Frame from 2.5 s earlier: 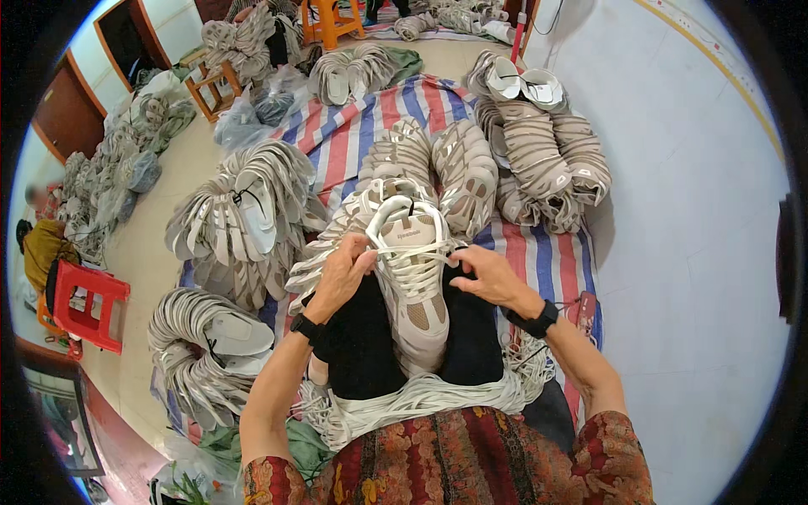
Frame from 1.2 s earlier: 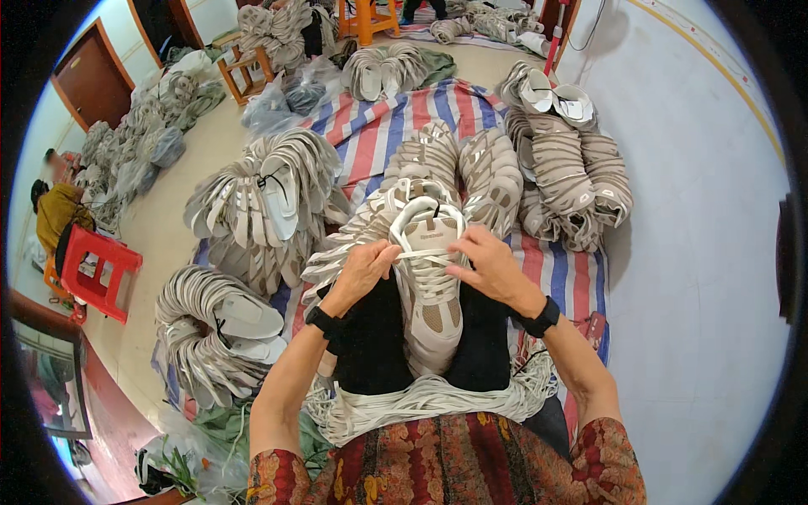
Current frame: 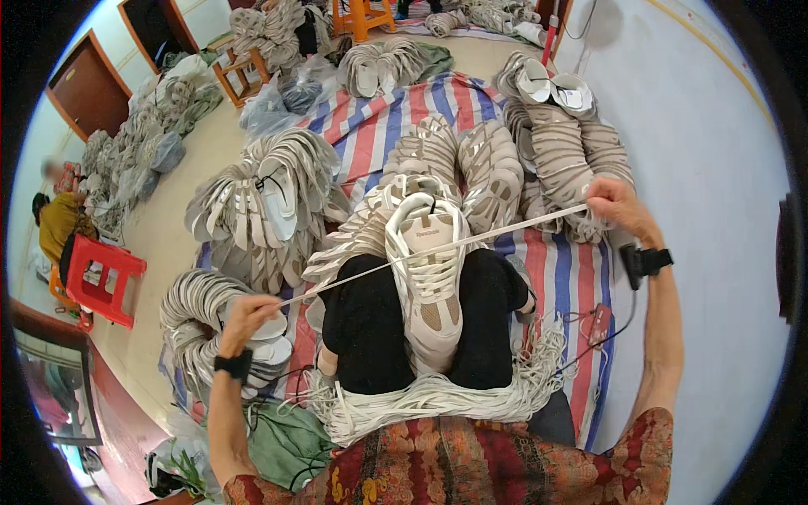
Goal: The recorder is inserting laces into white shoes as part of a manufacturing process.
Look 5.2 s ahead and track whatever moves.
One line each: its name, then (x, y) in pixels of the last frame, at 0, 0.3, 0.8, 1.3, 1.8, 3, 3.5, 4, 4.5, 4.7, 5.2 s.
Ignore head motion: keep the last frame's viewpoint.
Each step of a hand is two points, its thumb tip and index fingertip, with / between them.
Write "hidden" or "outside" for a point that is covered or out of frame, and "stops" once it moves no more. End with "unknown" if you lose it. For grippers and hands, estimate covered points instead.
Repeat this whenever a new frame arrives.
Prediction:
white shoelace: (429, 255) (434, 254) (433, 263) (429, 262) (438, 263) (422, 268) (427, 266) (432, 260) (438, 252) (441, 255) (448, 256)
left hand: (276, 308)/(278, 308) (216, 318)/(217, 314) (232, 291)/(230, 284) (368, 230)/(369, 216) (439, 231)/(444, 234) (403, 257)/(404, 264) (403, 255)/(399, 262) (399, 259)/(392, 259) (425, 222)/(424, 217) (450, 235)/(451, 231) (455, 242)/(457, 234)
right hand: (590, 203)/(591, 206) (636, 210)/(635, 206) (617, 264)/(623, 251) (474, 248)/(468, 248) (464, 243)/(463, 245) (426, 253)/(421, 244) (420, 249)/(415, 242) (527, 188)/(532, 185) (469, 245)/(452, 222) (470, 249)/(456, 227) (466, 247)/(468, 227)

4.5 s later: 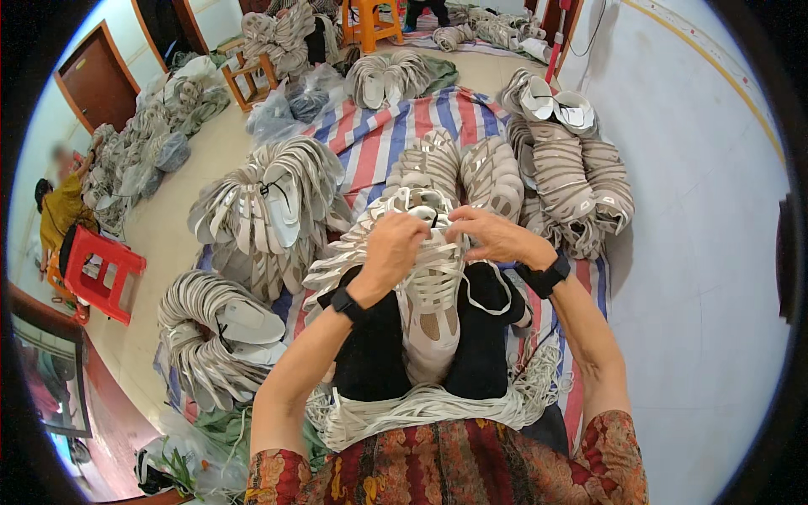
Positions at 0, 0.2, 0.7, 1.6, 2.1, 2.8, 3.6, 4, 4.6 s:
left hand: (423, 235)/(423, 229) (448, 248)/(449, 244) (453, 255)/(455, 247) (330, 261)/(327, 248) (373, 259)/(369, 249) (292, 318)/(293, 316) (387, 222)/(392, 222) (438, 236)/(440, 243) (374, 226)/(380, 230)
right hand: (466, 258)/(450, 235) (467, 262)/(454, 240) (463, 260)/(466, 241) (457, 250)/(462, 243) (503, 245)/(505, 244) (609, 252)/(607, 239) (466, 252)/(461, 255) (458, 249)/(458, 256) (456, 234)/(460, 230)

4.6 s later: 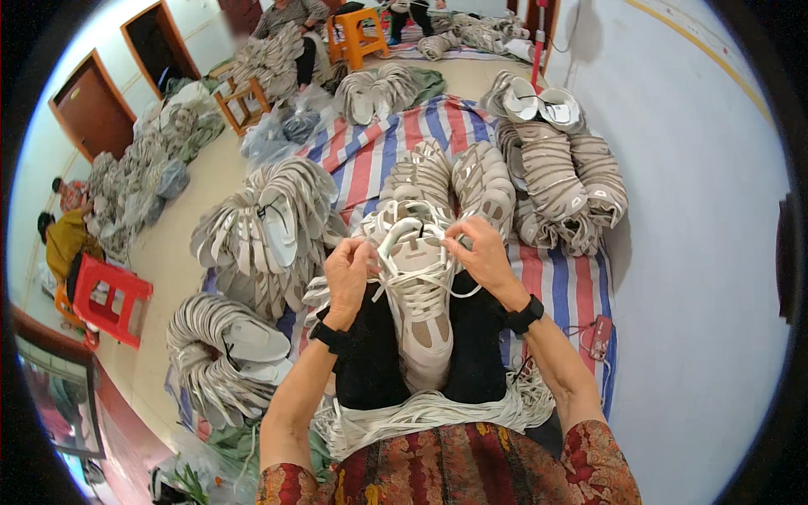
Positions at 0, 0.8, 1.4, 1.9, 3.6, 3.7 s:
left hand: (366, 242)/(372, 246) (389, 272)/(389, 276) (395, 273)/(390, 275) (391, 253)/(385, 249) (396, 288)/(392, 279) (396, 288)/(391, 280)
right hand: (446, 245)/(450, 240) (415, 274)/(403, 262) (420, 254)/(422, 254) (469, 245)/(474, 226) (447, 297)/(453, 292) (446, 297)/(452, 291)

